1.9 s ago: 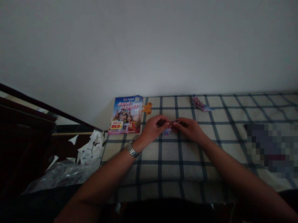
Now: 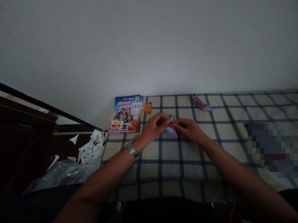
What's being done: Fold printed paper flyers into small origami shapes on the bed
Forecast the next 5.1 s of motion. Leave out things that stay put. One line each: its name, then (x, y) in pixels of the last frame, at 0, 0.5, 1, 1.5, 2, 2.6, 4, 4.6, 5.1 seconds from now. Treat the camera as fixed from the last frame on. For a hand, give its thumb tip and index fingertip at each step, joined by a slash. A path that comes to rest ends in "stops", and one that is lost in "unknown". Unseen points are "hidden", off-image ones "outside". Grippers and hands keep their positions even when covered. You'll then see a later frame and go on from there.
folded printed paper boat: (171, 127) (171, 126) (169, 125) (172, 128) (171, 126) (171, 124) (169, 124) (169, 122) (169, 118)
right hand: (172, 125)/(172, 128) (173, 125)/(173, 130) (174, 125)/(172, 126) (174, 125)/(173, 128) (174, 124)/(174, 124) (173, 125)/(172, 125) (174, 123)/(173, 125) (175, 122)/(175, 116) (173, 124)/(176, 122)

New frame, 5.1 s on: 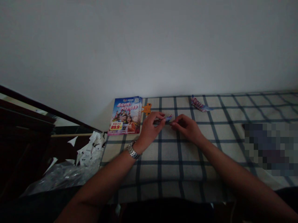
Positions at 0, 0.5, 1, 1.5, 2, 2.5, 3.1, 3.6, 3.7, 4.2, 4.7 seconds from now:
folded printed paper boat: (168, 120) (172, 121) (171, 120) (170, 123) (170, 122) (171, 123) (171, 122) (169, 125) (169, 125) (169, 128) (169, 130)
left hand: (165, 120)/(164, 120) (171, 126)/(171, 124) (172, 127)/(171, 119) (167, 124)/(169, 116) (164, 121)/(170, 117) (169, 123)/(172, 119) (169, 124)/(171, 119) (168, 121)/(167, 120) (168, 121)/(167, 121) (169, 124)/(168, 123) (171, 125)/(170, 126)
right hand: (172, 125)/(175, 123) (172, 125)/(172, 122) (172, 125)/(172, 119) (174, 123)/(170, 119) (176, 121)/(172, 117) (175, 123)/(173, 120) (171, 127)/(172, 120) (170, 131)/(172, 122) (170, 131)/(172, 122) (171, 126)/(170, 127) (171, 127)/(171, 129)

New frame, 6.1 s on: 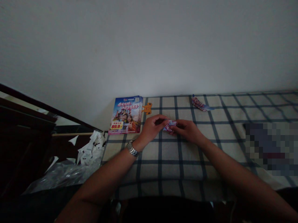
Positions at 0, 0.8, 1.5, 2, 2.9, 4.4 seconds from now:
folded printed paper boat: (170, 126) (171, 124) (171, 125) (171, 124) (169, 119) (168, 121)
left hand: (169, 122)/(169, 120) (170, 123)/(167, 128) (171, 125)/(170, 126) (169, 121)/(168, 120) (163, 115)/(163, 115) (168, 122)/(168, 119)
right hand: (170, 127)/(170, 129) (171, 126)/(173, 128) (173, 124)/(174, 123) (177, 120)/(179, 120) (177, 121)/(175, 118) (174, 124)/(178, 116)

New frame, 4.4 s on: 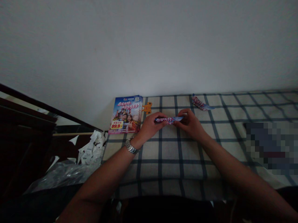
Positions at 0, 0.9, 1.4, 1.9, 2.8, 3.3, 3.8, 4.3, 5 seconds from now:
left hand: (168, 122)/(167, 119) (169, 122)/(168, 118) (172, 125)/(170, 121) (170, 124)/(171, 124) (172, 125)/(170, 125) (169, 122)/(168, 123) (169, 120)/(169, 120) (168, 119)/(168, 120) (165, 119)/(165, 119)
right hand: (174, 123)/(178, 116) (174, 124)/(173, 117) (173, 125)/(172, 123) (173, 125)/(173, 126) (173, 125)/(174, 127) (174, 124)/(172, 124) (176, 122)/(174, 122) (176, 122)/(174, 122) (178, 119)/(180, 116)

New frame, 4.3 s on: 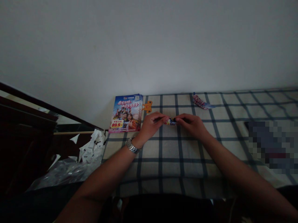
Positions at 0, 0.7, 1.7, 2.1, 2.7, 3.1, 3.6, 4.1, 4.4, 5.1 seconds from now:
folded printed paper boat: (170, 121) (172, 116) (174, 116) (173, 116) (171, 117) (170, 118) (170, 119) stops
left hand: (169, 118)/(169, 119) (166, 118)/(165, 118) (173, 125)/(173, 119) (170, 122)/(171, 118) (171, 124)/(169, 117) (172, 126)/(170, 115) (174, 127)/(171, 116) (171, 121)/(171, 116) stops
right hand: (176, 120)/(174, 121) (178, 118)/(181, 115) (174, 122)/(176, 120) (174, 123)/(177, 120) (173, 124)/(176, 121) (173, 125)/(176, 123) (172, 125)/(176, 123) stops

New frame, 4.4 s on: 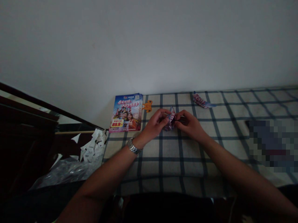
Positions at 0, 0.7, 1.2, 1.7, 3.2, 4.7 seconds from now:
folded printed paper boat: (171, 120) (171, 119) (171, 119) (174, 115) (172, 114) (178, 115)
left hand: (171, 119)/(170, 115) (170, 119)/(170, 114) (170, 119)/(170, 114) (171, 121)/(170, 118) (163, 114)/(164, 113) (169, 115)/(168, 114)
right hand: (174, 123)/(178, 120) (174, 123)/(178, 120) (174, 122)/(178, 120) (176, 119)/(182, 113) (186, 109)/(188, 107) (204, 106)/(206, 104)

